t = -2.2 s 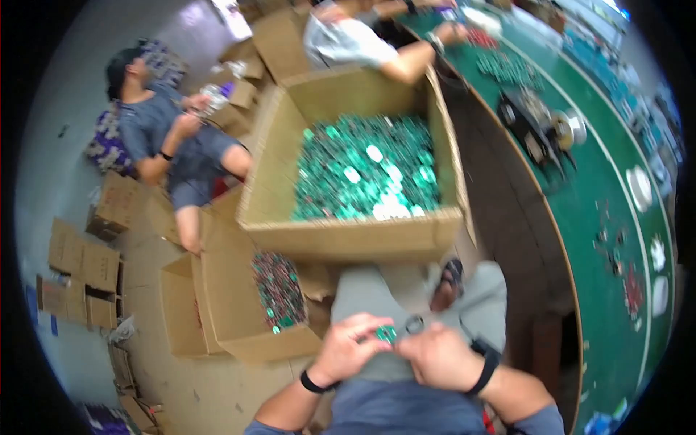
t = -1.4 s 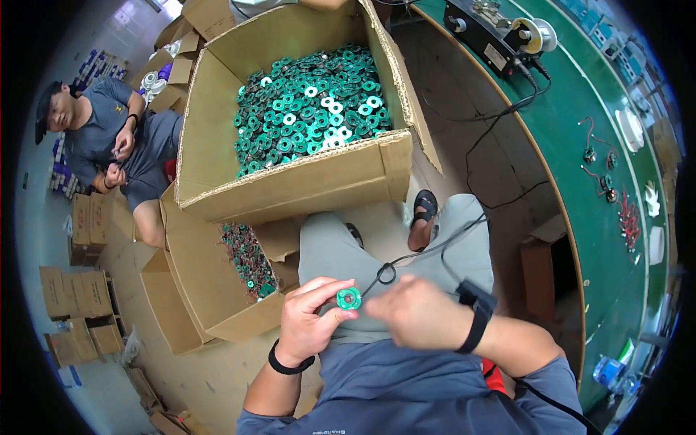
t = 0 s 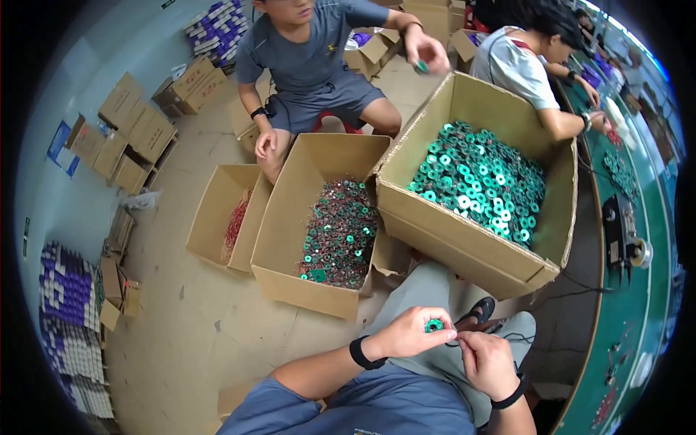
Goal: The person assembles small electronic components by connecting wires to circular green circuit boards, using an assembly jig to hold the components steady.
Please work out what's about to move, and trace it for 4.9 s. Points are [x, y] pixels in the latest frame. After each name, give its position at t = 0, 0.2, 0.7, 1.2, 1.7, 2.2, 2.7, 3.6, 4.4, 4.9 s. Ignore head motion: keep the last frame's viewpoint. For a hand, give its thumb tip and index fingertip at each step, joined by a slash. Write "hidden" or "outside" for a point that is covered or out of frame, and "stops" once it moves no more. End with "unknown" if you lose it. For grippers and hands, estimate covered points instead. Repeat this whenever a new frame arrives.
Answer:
round green circuit board with coil: [434, 326] [404, 316] [423, 320] [510, 343] [529, 212] hidden hidden hidden hidden hidden
thin red and black wire: [458, 337] [504, 355] [584, 378] hidden hidden hidden hidden hidden hidden hidden
round green circuit board with coil: [610, 381] [610, 381] [610, 381] [610, 381] [610, 381] [610, 381] [610, 381] [600, 381] [539, 353] [500, 333]
thin red and black wire: hidden hidden hidden hidden hidden hidden hidden hidden [559, 337] [528, 341]
left hand: [451, 334]/[446, 333] [420, 325]/[425, 317] [424, 332]/[436, 314] [502, 357]/[519, 338] [531, 224]/[528, 211] [514, 187]/[510, 175] [507, 182]/[505, 182] [449, 314]/[460, 304] [512, 351]/[523, 335] [486, 337]/[496, 319]
right hand: [460, 346]/[458, 341] [457, 347]/[454, 342] [584, 385]/[580, 380] [579, 418]/[598, 411] [572, 397]/[586, 390] [571, 402]/[580, 397] [569, 405]/[578, 401] [595, 386]/[600, 384] [529, 360]/[548, 342] [506, 349]/[518, 328]

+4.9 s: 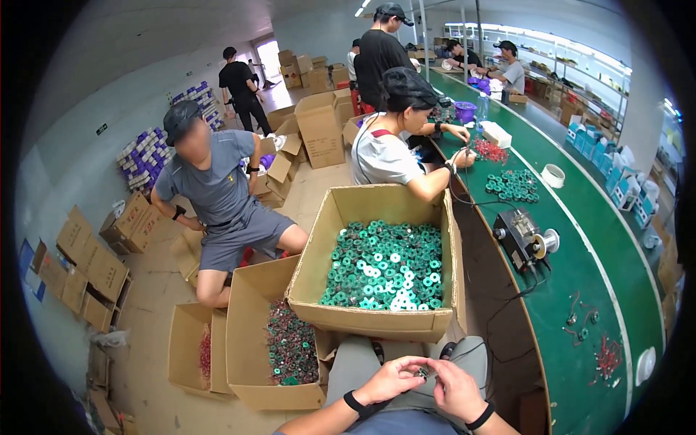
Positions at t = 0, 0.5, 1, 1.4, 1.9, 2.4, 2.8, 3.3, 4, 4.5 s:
round green circuit board with coil: [422, 372] [418, 380] [416, 372] [411, 378] [411, 377] [412, 377] [409, 372] [406, 377] stops
thin red and black wire: [453, 368] [430, 378] [428, 374] [424, 380] [423, 380] [423, 383] [421, 378] [415, 385] [412, 384] [411, 379]
left hand: [420, 378]/[425, 363] [420, 392]/[428, 375] [415, 382]/[424, 364] [412, 389]/[421, 371] [412, 388]/[420, 370] [411, 389]/[418, 371] [407, 386]/[414, 369] [403, 390]/[411, 370] [401, 394]/[408, 373] [395, 391]/[401, 370]
right hand: [430, 382]/[429, 364] [432, 383]/[434, 381] [431, 378]/[431, 379] [427, 380]/[425, 386] [428, 379]/[424, 382] [429, 387]/[428, 390] [430, 376]/[427, 380] [422, 390]/[418, 396] [418, 389]/[415, 394] [416, 385]/[415, 388]

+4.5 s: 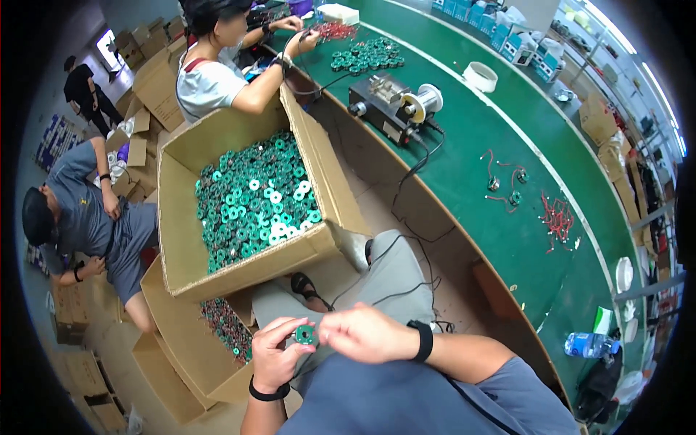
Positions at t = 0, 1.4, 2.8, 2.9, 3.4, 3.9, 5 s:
round green circuit board with coil: [304, 335] [280, 323] [318, 338] [310, 334] [316, 340] stops
thin red and black wire: [318, 328] hidden [334, 330] [328, 333] [329, 335] [328, 345] [332, 333]
left hand: [314, 345]/[304, 320] [281, 328]/[280, 308] [323, 349]/[316, 324] [318, 345]/[309, 319] [325, 350]/[316, 325] stops
right hand: [322, 338]/[325, 339] [312, 340]/[314, 342] [344, 337]/[351, 337] [342, 341]/[350, 341] [341, 337]/[344, 339] [339, 354]/[344, 357] [346, 341]/[347, 346]

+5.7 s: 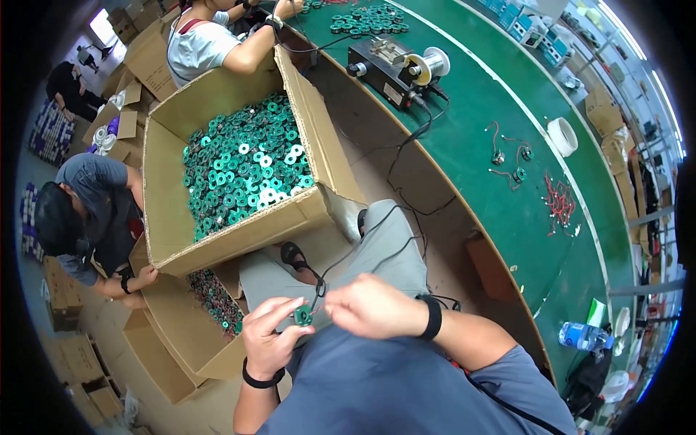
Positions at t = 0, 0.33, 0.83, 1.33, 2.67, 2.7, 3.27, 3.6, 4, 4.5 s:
round green circuit board with coil: [303, 315] [316, 315] [304, 316] [305, 317] [312, 317] [309, 318] [302, 312] [287, 309] [276, 305] [355, 290]
thin red and black wire: [320, 309] [320, 311] [321, 315] [320, 309] [322, 317] [322, 317] [325, 304] [322, 302] [439, 220] hidden
left hand: [311, 325]/[302, 298] [323, 326]/[314, 297] [317, 330]/[305, 298] [315, 332]/[304, 301] [317, 328]/[307, 301] [317, 329]/[307, 301] [311, 324]/[301, 297] [314, 317]/[309, 290] [286, 314]/[281, 288] [360, 302]/[360, 255]
right hand: [331, 315]/[339, 316] [333, 319]/[338, 321] [333, 324]/[340, 324] [334, 321]/[340, 319] [339, 320]/[339, 318] [340, 316]/[340, 315] [342, 308]/[343, 308] [340, 303]/[344, 306] [451, 232]/[446, 233] [481, 247]/[496, 210]

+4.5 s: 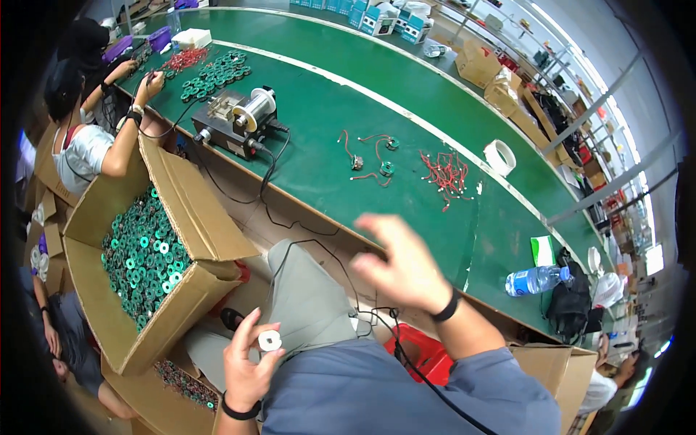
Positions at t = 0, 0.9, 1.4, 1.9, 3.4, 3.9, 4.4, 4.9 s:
round green circuit board with coil: [270, 341] [112, 235] hidden hidden hidden hidden hidden hidden
round green circuit board with coil: [386, 169] [386, 169] [386, 169] [386, 169] [392, 191] [254, 331] [258, 350] [248, 356]
thin red and black wire: [368, 176] [368, 176] [368, 176] [368, 176] [397, 157] [274, 317] [267, 343] [262, 350]
left hand: [281, 350]/[259, 310] [118, 233]/[113, 226] [144, 224]/[135, 222] [145, 227]/[133, 228] [235, 350]/[224, 329] [260, 338]/[246, 314] [272, 361]/[254, 334] [263, 366]/[247, 343]
right hand: [366, 263]/[368, 223] [377, 224]/[375, 203] [388, 230]/[388, 226] [389, 231]/[387, 225] [398, 190]/[417, 159] [279, 325]/[272, 282] [272, 340]/[275, 342] [270, 345]/[270, 342]

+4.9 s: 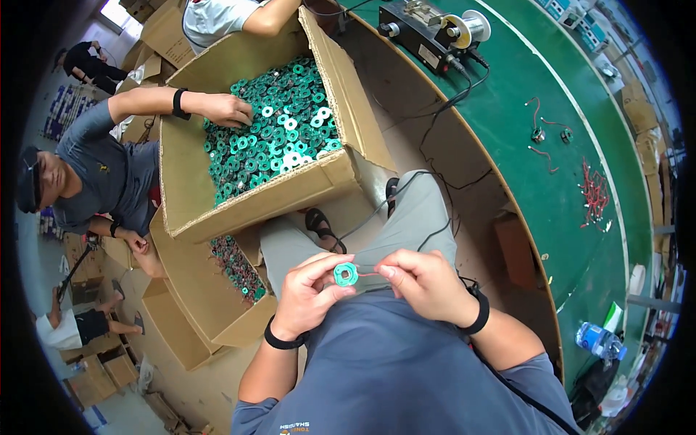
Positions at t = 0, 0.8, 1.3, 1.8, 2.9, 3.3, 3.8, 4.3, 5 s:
round green circuit board with coil: [345, 274] [344, 281] [340, 278] [334, 281] [324, 282] [322, 286] stops
thin red and black wire: [368, 274] [363, 283] [358, 284] [354, 284] [344, 285] [342, 292] [341, 284] [339, 297] [340, 297]
left hand: [356, 291]/[354, 259] [359, 297]/[352, 259] [354, 294]/[349, 260] [350, 296]/[341, 263] [341, 299]/[332, 269] [336, 301]/[326, 271] stops
right hand: [382, 272]/[382, 269] [374, 285]/[375, 293] [371, 284]/[368, 288] [366, 286]/[364, 292] [362, 294]/[359, 299] [358, 294]/[354, 300] [359, 289]/[355, 295] [358, 298]/[353, 303] [362, 291]/[354, 293]

